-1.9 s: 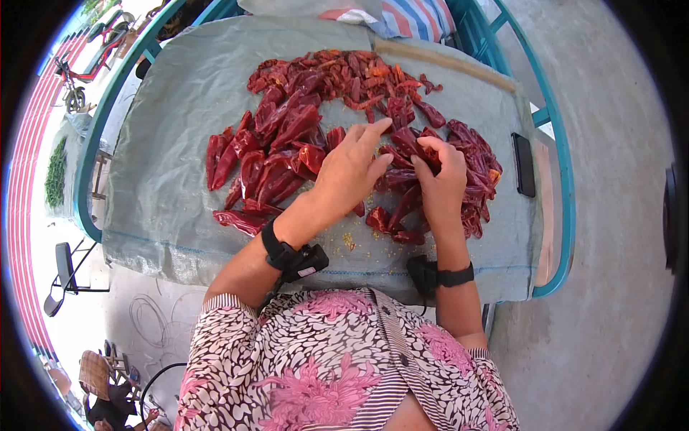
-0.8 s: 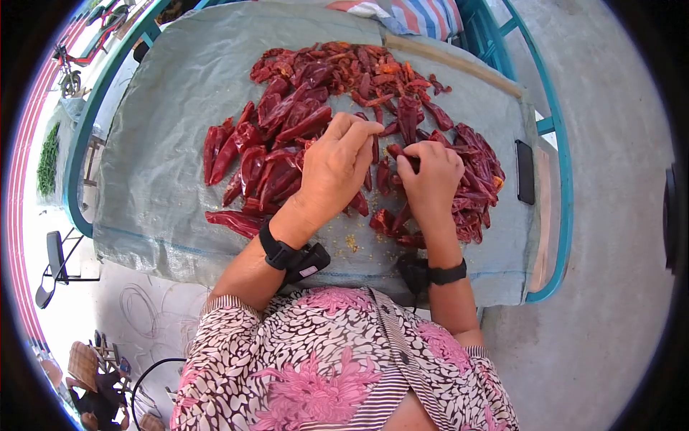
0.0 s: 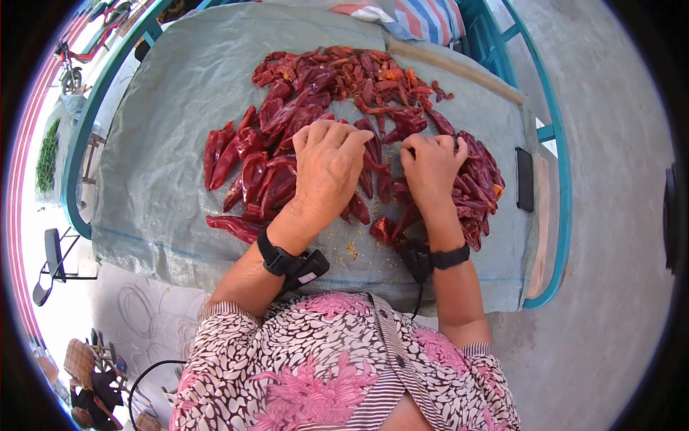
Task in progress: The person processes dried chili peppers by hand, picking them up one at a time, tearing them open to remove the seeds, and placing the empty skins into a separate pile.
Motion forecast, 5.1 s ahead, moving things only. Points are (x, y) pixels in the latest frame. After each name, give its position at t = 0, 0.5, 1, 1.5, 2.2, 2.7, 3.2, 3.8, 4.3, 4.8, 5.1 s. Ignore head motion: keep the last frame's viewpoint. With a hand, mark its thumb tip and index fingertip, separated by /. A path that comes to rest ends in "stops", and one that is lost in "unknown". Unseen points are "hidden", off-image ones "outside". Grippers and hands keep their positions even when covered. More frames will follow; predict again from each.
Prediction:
wrinkled maroon dried chili: (408, 122) (369, 131) hidden hidden hidden hidden hidden hidden hidden hidden hidden
wide dark red dried chili: hidden hidden hidden hidden hidden (406, 149) (365, 136) hidden hidden hidden hidden
left hand: (357, 150)/(369, 133) (351, 150)/(366, 138) (337, 145)/(346, 140) (375, 161)/(386, 128) (343, 147)/(344, 131) (381, 162)/(393, 133) (352, 144)/(355, 116) (373, 164)/(382, 149) (390, 185)/(397, 162) (377, 160)/(381, 135) (382, 173)/(388, 153)
right hand: (406, 150)/(407, 145) (391, 169)/(385, 164) (407, 146)/(395, 131) (387, 150)/(386, 135) (431, 138)/(445, 117) (406, 165)/(409, 133) (431, 165)/(449, 143) (412, 195)/(414, 174) (401, 193)/(407, 170) (417, 211)/(408, 195) (427, 205)/(429, 196)

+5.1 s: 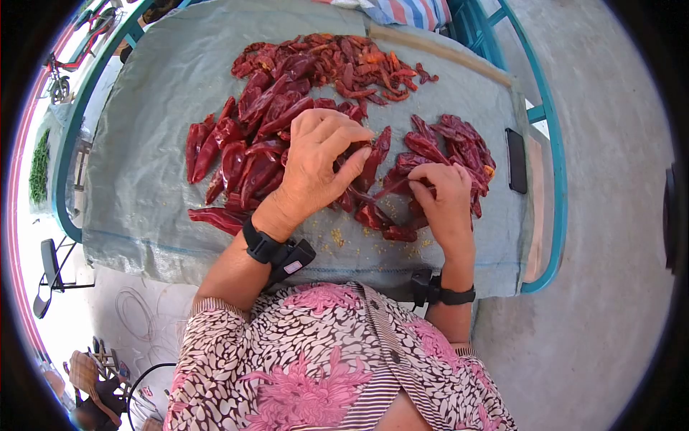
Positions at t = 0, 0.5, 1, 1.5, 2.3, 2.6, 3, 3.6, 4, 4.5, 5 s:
broad bright red dried chili: hidden hidden hidden hidden hidden hidden hidden (393, 170) (363, 154) (327, 136) (336, 145)
glossy red dried chili: (394, 187) (382, 147) hidden hidden hidden hidden hidden hidden hidden hidden hidden
left hand: (363, 154)/(367, 133) (360, 154)/(369, 134) (373, 172)/(386, 144) (370, 168)/(380, 161) (369, 171)/(380, 162) (369, 171)/(378, 163) (374, 170)/(386, 161) (382, 161)/(382, 151) (374, 146)/(387, 129) (381, 181)/(401, 175) (374, 192)/(400, 186)
right hand: (413, 187)/(415, 178) (397, 192)/(405, 173) (390, 217)/(402, 186) (401, 235)/(409, 211) (416, 194)/(425, 156) (411, 184)/(412, 155) (429, 164)/(440, 151) (428, 180)/(427, 167) (442, 199)/(440, 182) (443, 220)/(444, 208) (426, 219)/(436, 195)

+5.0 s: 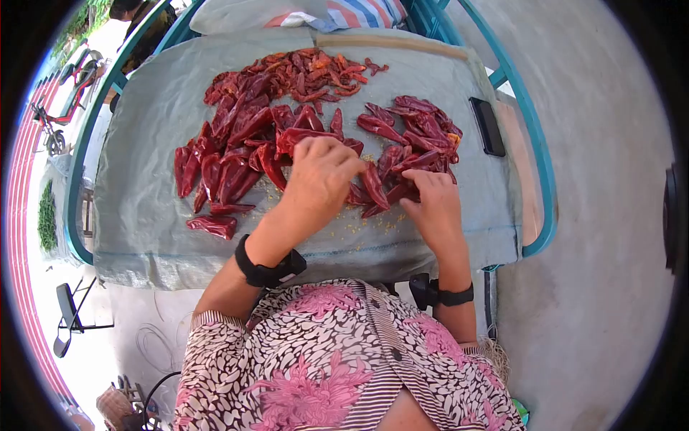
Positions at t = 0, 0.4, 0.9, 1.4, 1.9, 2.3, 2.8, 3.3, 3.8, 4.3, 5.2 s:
flat maroon dried chili: hidden hidden hidden (394, 173) (366, 148) (361, 151) (355, 141) (361, 151) hidden hidden hidden
left hand: (339, 178)/(361, 167) (368, 191)/(366, 187) (367, 176)/(378, 159) (371, 182)/(378, 161) (342, 159)/(341, 130) (342, 168)/(346, 139) (355, 168)/(359, 146) (354, 199)/(370, 177) (386, 180)/(400, 141) (370, 147)/(367, 123) (391, 156)/(387, 114)
right hand: (404, 200)/(407, 174) (401, 201)/(400, 172) (403, 192)/(399, 172) (393, 183)/(393, 163) (392, 149)/(394, 125) (392, 138)/(392, 114) (394, 158)/(399, 136) (388, 123)/(389, 109) (396, 159)/(401, 139) (400, 125)/(401, 111) (399, 140)/(394, 125)

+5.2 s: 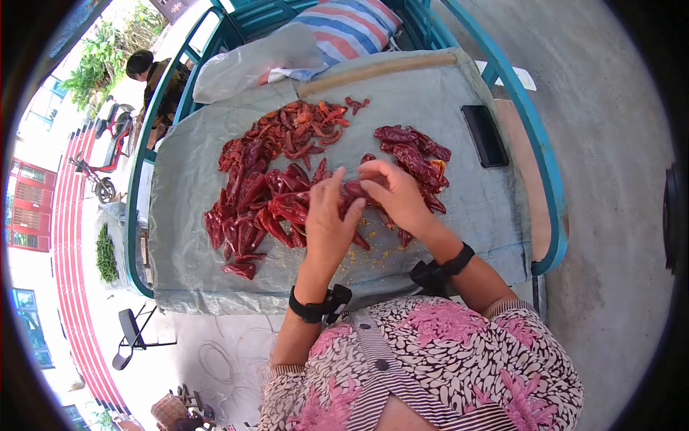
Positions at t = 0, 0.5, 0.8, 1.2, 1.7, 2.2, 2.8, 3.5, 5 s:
long dark red dried chili: hidden hidden hidden (361, 186) (316, 182) hidden hidden hidden hidden
left hand: (357, 203)/(342, 168) (333, 200)/(326, 182) (338, 204)/(337, 191) (351, 204)/(343, 178) (319, 197)/(304, 189) (330, 214)/(324, 199) (327, 203)/(319, 191) (340, 209)/(339, 193) (358, 215)/(345, 185)
right hand: (364, 186)/(361, 170) (394, 151)/(388, 129) (384, 146)/(379, 132) (364, 196)/(355, 176) (362, 180)/(355, 157) (384, 146)/(375, 143) (373, 191)/(374, 172) (395, 206)/(392, 174) (377, 196)/(369, 189)

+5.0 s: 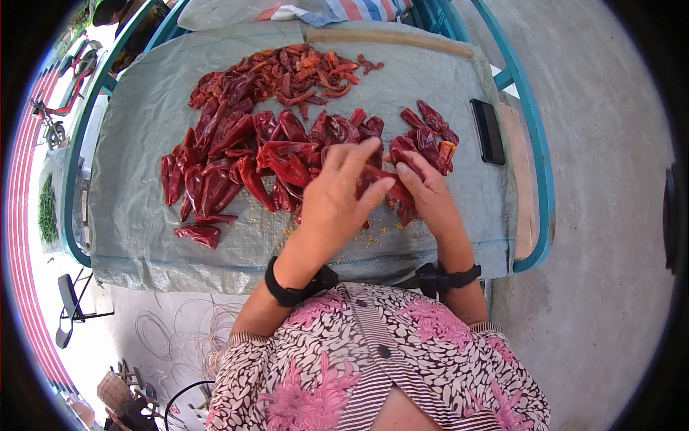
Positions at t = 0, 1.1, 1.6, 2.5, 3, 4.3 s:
left hand: (382, 181)/(376, 142) (350, 174)/(353, 161) (387, 202)/(393, 191) (390, 196)/(397, 173) (372, 187)/(382, 166) (397, 175)/(408, 160)
right hand: (400, 164)/(386, 155) (393, 189)/(392, 164) (426, 183)/(430, 157) (419, 200)/(426, 184) (420, 198)/(425, 185) (419, 182)/(423, 160)

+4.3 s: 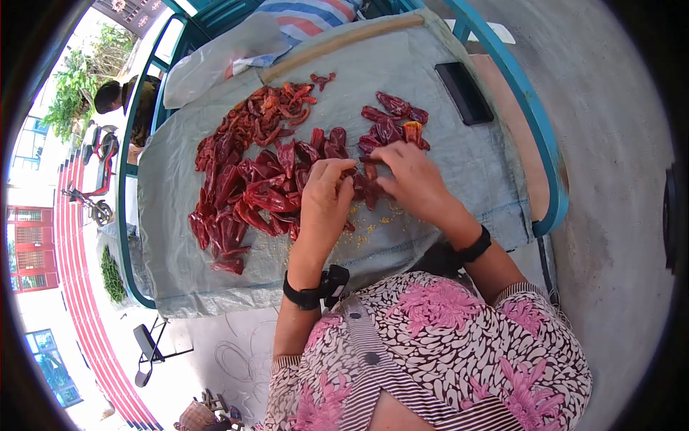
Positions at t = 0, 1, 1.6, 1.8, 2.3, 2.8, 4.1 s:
orange-tipped dried chili: (412, 133) (412, 133) (412, 133) (412, 133) (412, 133) (412, 133) (352, 176)
left hand: (348, 179)/(353, 163) (356, 188)/(355, 169) (354, 187)/(350, 160) (352, 181)/(345, 156) (350, 176)/(340, 155) (339, 171)/(329, 162) (343, 176)/(338, 161)
right hand: (382, 176)/(378, 154) (411, 169)/(406, 154) (395, 158)/(396, 138) (396, 158)/(392, 136) (376, 156)/(382, 143) (386, 173)/(385, 161) (363, 182)/(362, 162)

